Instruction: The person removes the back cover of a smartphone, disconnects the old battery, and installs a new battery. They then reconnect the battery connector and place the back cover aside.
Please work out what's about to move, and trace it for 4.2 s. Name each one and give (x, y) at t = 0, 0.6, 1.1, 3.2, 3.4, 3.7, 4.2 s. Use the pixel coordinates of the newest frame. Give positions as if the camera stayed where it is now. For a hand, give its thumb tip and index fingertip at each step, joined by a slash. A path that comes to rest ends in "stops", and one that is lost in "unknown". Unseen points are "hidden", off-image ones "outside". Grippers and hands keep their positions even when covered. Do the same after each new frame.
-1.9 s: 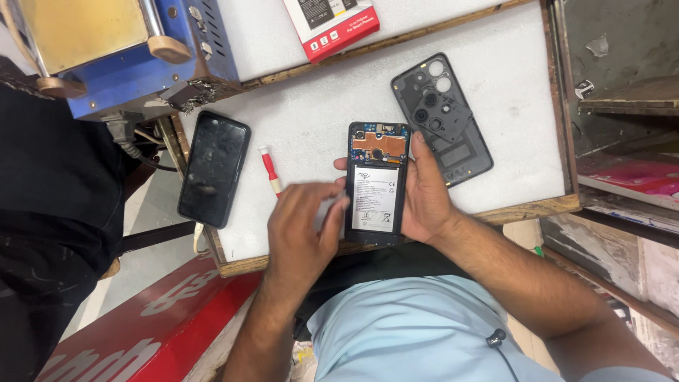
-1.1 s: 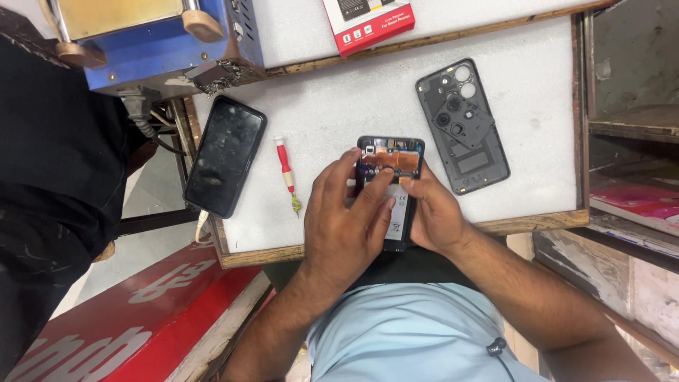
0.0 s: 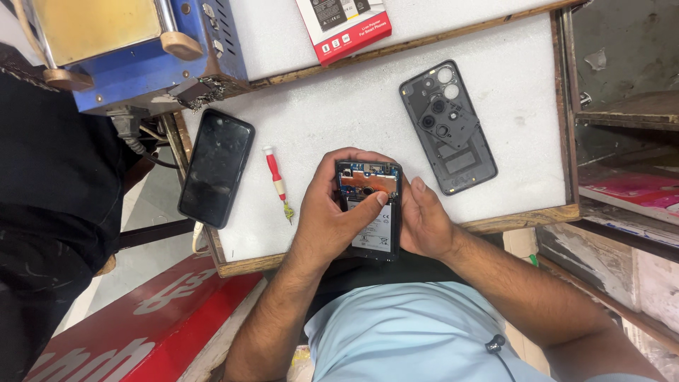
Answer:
opened smartphone body: (368, 210) (373, 205) (371, 205) (387, 171) (392, 171) (391, 192) (378, 189)
silver itel battery with black edges: (375, 227) (377, 223) (375, 224) (381, 164) (390, 163) (392, 187) (377, 185)
flat metal pry tool: hidden hidden hidden hidden outside (265, 205) (322, 204)
left hand: (385, 194)/(367, 156) (383, 191)/(354, 147) (382, 184)/(356, 149) unknown
right hand: (418, 177)/(362, 168) (419, 171)/(366, 164) (386, 180)/(359, 150) (402, 210)/(393, 164) (405, 212)/(401, 151) (394, 191)/(390, 154) (383, 188)/(377, 153)

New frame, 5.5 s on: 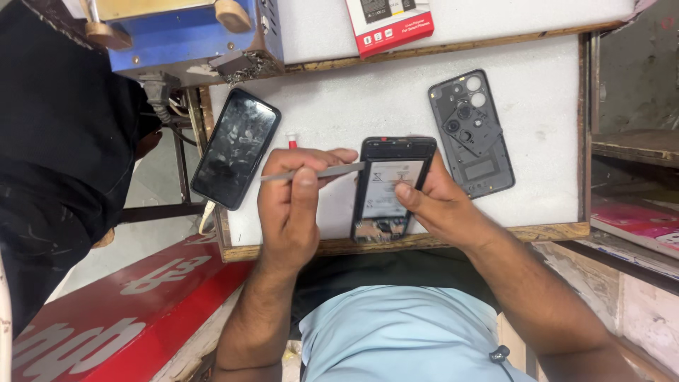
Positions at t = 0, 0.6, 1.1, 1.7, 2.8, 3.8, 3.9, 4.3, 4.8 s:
opened smartphone body: (390, 190) (404, 160) (432, 159) (427, 166) (424, 162) (435, 168) (433, 167) (426, 168) (427, 165)
flat metal pry tool: (315, 173) (349, 203) (402, 219) (385, 191) (425, 211) (393, 217) (389, 217) (411, 238) (413, 237)
left hand: (311, 173)/(327, 170) (374, 190)/(380, 177) (416, 214)/(419, 206) (400, 187)/(412, 179) (440, 221)/(443, 208) (420, 191)/(430, 183) (417, 196)/(427, 188) (430, 217)/(437, 201) (431, 212)/(436, 196)
right hand: (397, 183)/(390, 147) (412, 164)/(414, 124) (436, 167)/(419, 161) (438, 161)/(426, 157) (447, 152)/(425, 147) (445, 164)/(425, 156) (448, 163)/(425, 155) (449, 153)/(427, 150) (446, 154)/(421, 149)

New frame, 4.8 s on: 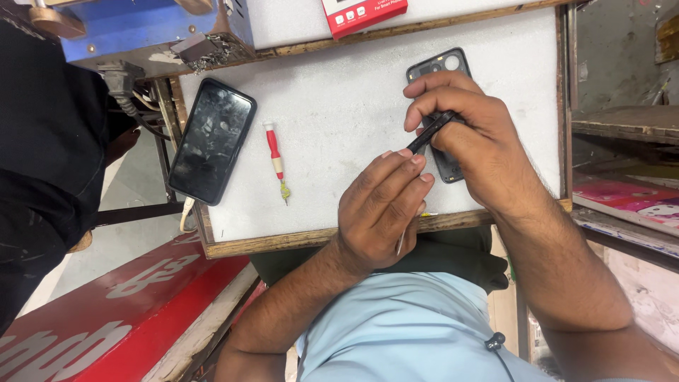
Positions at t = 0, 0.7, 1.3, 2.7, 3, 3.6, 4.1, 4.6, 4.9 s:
opened smartphone body: (419, 142) (434, 136) (437, 133) (429, 140) (424, 142) (418, 148) (422, 149) (426, 147) (428, 146)
flat metal pry tool: (406, 218) (379, 176) (380, 170) (378, 166) (371, 156) (401, 210) (370, 171) (397, 224) (387, 186)
left hand: (425, 191)/(429, 173) (404, 168)/(418, 157) (405, 163)/(423, 152) (401, 158)/(416, 150) (394, 151)/(412, 144) (418, 202)/(417, 186) (387, 164)/(403, 161) (416, 196)/(423, 178) (409, 170)/(418, 162)
right hand: (438, 131)/(413, 126) (446, 133)/(421, 127) (446, 131)/(418, 128) (454, 135)/(427, 126) (453, 133)/(428, 124) (455, 131)/(435, 124) (453, 139)/(430, 130) (455, 140)/(431, 128) (454, 143)/(428, 136)

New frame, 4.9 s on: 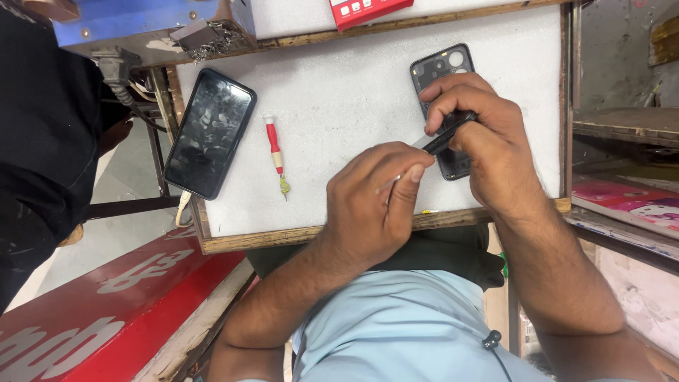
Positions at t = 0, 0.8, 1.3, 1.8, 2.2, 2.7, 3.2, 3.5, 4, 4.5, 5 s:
opened smartphone body: (434, 143) (432, 144) (424, 149) (415, 155) (417, 155) (414, 154) (411, 154) (417, 139) (414, 129) (421, 141) (413, 145)
silver itel battery with black edges: hidden hidden hidden (426, 161) (431, 166) (430, 166) (432, 162) (429, 147) (416, 150) (433, 156) (426, 161)
flat metal pry tool: (393, 183) (391, 223) (368, 175) (363, 223) (365, 216) (356, 219) (356, 186) (356, 166) (361, 143) (351, 160) (340, 177)
left hand: (416, 167)/(424, 160) (419, 189)/(424, 173) (398, 166)/(409, 163) (403, 195)/(404, 179) (405, 201)/(404, 176) (407, 194)/(405, 175) (409, 196)/(403, 174) (411, 167)/(405, 148) (390, 147)/(391, 145) (425, 175)/(412, 155) (407, 169)/(405, 156)
right hand: (460, 141)/(434, 133) (459, 135)/(447, 117) (457, 138)/(440, 124) (448, 141)/(429, 122) (453, 148)/(433, 119) (456, 151)/(429, 120) (456, 141)/(436, 113) (444, 126)/(434, 95) (443, 127)/(420, 90) (444, 132)/(441, 79) (447, 144)/(429, 90)

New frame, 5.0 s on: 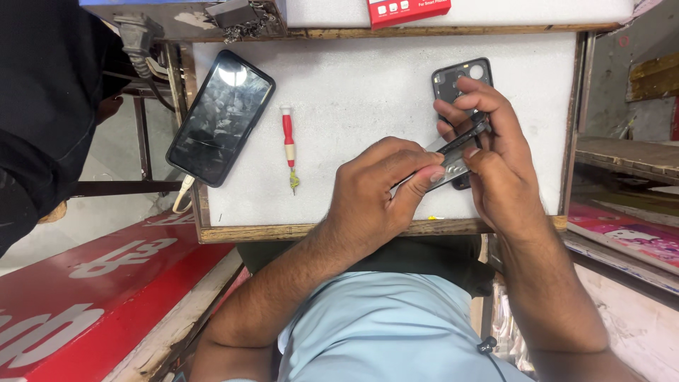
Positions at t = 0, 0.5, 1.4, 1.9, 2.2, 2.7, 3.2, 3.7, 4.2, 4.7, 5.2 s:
opened smartphone body: (441, 151) (437, 148) (422, 161) (425, 161) (425, 156) (419, 138) (386, 151) (335, 155) (367, 152) (393, 181) (385, 143)
silver itel battery with black edges: (450, 168) (447, 169) (445, 167) (443, 168) (443, 161) (447, 137) (447, 146) (506, 52) outside outside outside
flat metal pry tool: (405, 178) (400, 176) (370, 204) (354, 145) (345, 111) (378, 86) stops
left hand: (437, 175)/(436, 161) (432, 168)/(433, 155) (404, 185)/(402, 180) (399, 197)/(401, 187) (340, 117)/(341, 101) (424, 191)/(410, 92) (385, 195)/(367, 109) (335, 186)/(339, 115) (362, 169)/(375, 123) (368, 163)/(384, 159) (372, 160)/(351, 110)
right hand: (472, 153)/(462, 98) (473, 161)/(459, 93) (461, 163)/(461, 95) (460, 146)/(465, 80) (450, 141)/(464, 67) (429, 144)/(421, 103) (447, 142)/(425, 126) outside (509, 25)/outside (441, 153)/(432, 108) (402, 177)/(387, 157)

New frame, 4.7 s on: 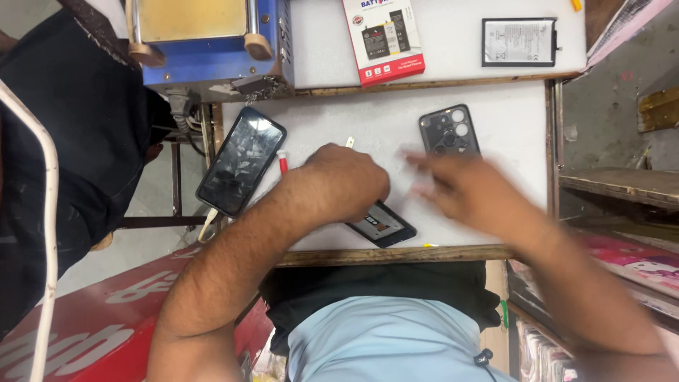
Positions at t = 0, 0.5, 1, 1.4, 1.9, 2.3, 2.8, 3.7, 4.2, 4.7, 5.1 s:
opened smartphone body: (377, 222) (370, 189) stops
flat metal pry tool: (350, 142) (350, 142) (338, 164) (299, 140) (284, 143) stops
red and white battery box: (383, 36) (383, 36) (383, 36) (383, 36) (383, 36) (384, 25) (406, 180) (419, 26) stops
black plastic tray: hidden hidden hidden hidden hidden hidden (319, 146) (362, 229) (309, 205) (349, 171) (423, 13)
white battery with green sticker: hidden hidden hidden hidden hidden hidden (328, 149) (365, 238) (304, 240) (318, 224) (330, 235)
left hand: (355, 207)/(370, 202) (359, 204)/(340, 162) (335, 186)/(319, 165) (306, 152)/(288, 146) (323, 177)/(318, 173) (340, 159)/(336, 153) (296, 146)/(310, 150) (334, 211)/(317, 188) (328, 251)/(325, 211) (310, 240)/(322, 206) (304, 246)/(340, 209)
right hand: (416, 196)/(406, 158) (387, 217)/(376, 199) (425, 213)/(415, 192) (438, 148)/(440, 127) (383, 85)/(377, 58) (361, 79)/(372, 18) (446, 225)/(442, 194) (390, 209)/(372, 200) (317, 249)/(314, 227) (336, 206)/(350, 136) (361, 208)/(350, 181)

